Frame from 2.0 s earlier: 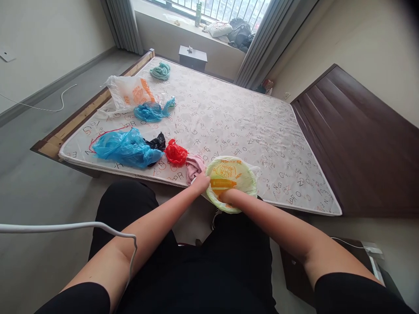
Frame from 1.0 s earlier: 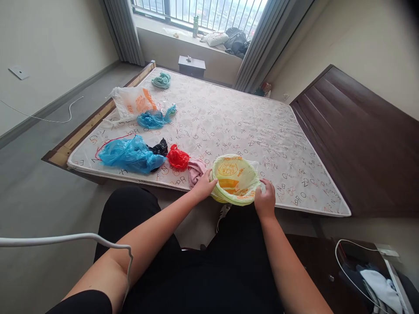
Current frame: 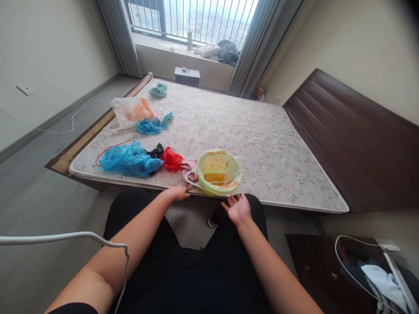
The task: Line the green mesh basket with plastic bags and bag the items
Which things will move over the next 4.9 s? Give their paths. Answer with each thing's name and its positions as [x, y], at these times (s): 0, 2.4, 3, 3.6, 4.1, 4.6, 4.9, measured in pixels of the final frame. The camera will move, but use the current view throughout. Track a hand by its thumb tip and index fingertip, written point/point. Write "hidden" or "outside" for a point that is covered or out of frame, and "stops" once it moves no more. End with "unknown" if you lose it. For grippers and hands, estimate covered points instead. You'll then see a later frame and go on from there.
green mesh basket: [219, 174] [219, 174] [219, 174] [219, 174] [220, 173] [207, 170] [201, 173]
white plastic bag with orange print: [218, 167] [218, 167] [218, 167] [218, 167] [218, 165] [207, 161] [202, 164]
red plastic bag: [172, 160] [172, 160] [175, 155] [218, 152] [218, 177] [205, 171] [198, 176]
right hand: [239, 193]/[233, 190] [196, 193]/[194, 193] [191, 200]/[189, 201] [190, 203]/[189, 205] [189, 202]/[188, 204] [223, 193]/[219, 193] [231, 183]/[227, 182]

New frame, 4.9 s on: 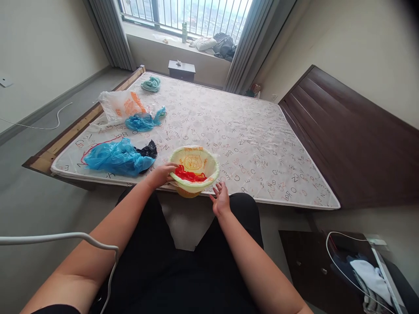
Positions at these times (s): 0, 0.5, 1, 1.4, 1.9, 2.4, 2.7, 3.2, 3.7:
green mesh basket: [192, 173] [205, 172] [199, 172] [201, 171] [201, 170] [202, 170] [203, 169] [205, 168] [202, 166]
white plastic bag with orange print: [194, 163] [206, 163] [201, 163] [203, 162] [204, 161] [204, 162] [205, 160] [207, 160] [204, 158]
red plastic bag: [190, 175] [201, 177] [195, 178] [197, 176] [198, 174] [197, 174] [197, 173] [200, 171] [197, 169]
left hand: [178, 178]/[177, 175] [187, 178]/[184, 163] unknown
right hand: [224, 182]/[220, 181] [214, 182]/[219, 179] [209, 184]/[210, 181] [209, 183]/[209, 181] [210, 181]/[209, 176] [208, 183]/[204, 179] [208, 182]/[204, 178] [217, 180]/[213, 177] [215, 178]/[215, 178]

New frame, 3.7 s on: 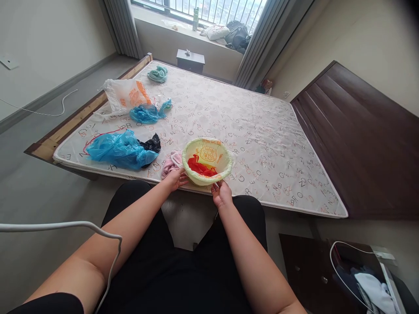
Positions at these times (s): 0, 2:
right hand: [219, 178]/[220, 178] [226, 173]/[233, 169]

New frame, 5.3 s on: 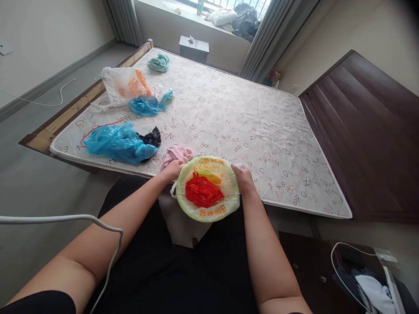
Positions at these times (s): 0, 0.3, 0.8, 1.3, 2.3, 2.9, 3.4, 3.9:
green mesh basket: [208, 188] [206, 187] [205, 188] [205, 188] [203, 190] [200, 197] [201, 196] [203, 192]
white plastic bag with orange print: [211, 177] [209, 175] [208, 175] [208, 174] [206, 175] [203, 180] [203, 180] [206, 178]
left hand: [193, 167]/[186, 169] [186, 157]/[177, 165] [185, 157]/[176, 165] [189, 162]/[178, 169] [193, 159]/[194, 163] [196, 164]/[197, 166] [194, 163]/[194, 161] [188, 160]/[185, 161]
right hand: [231, 164]/[233, 168] [232, 164]/[237, 168] [228, 165]/[229, 168] [230, 165]/[231, 161] [226, 170]/[224, 166] [216, 170]/[215, 170] [214, 169]/[216, 165] [221, 167]/[226, 169]

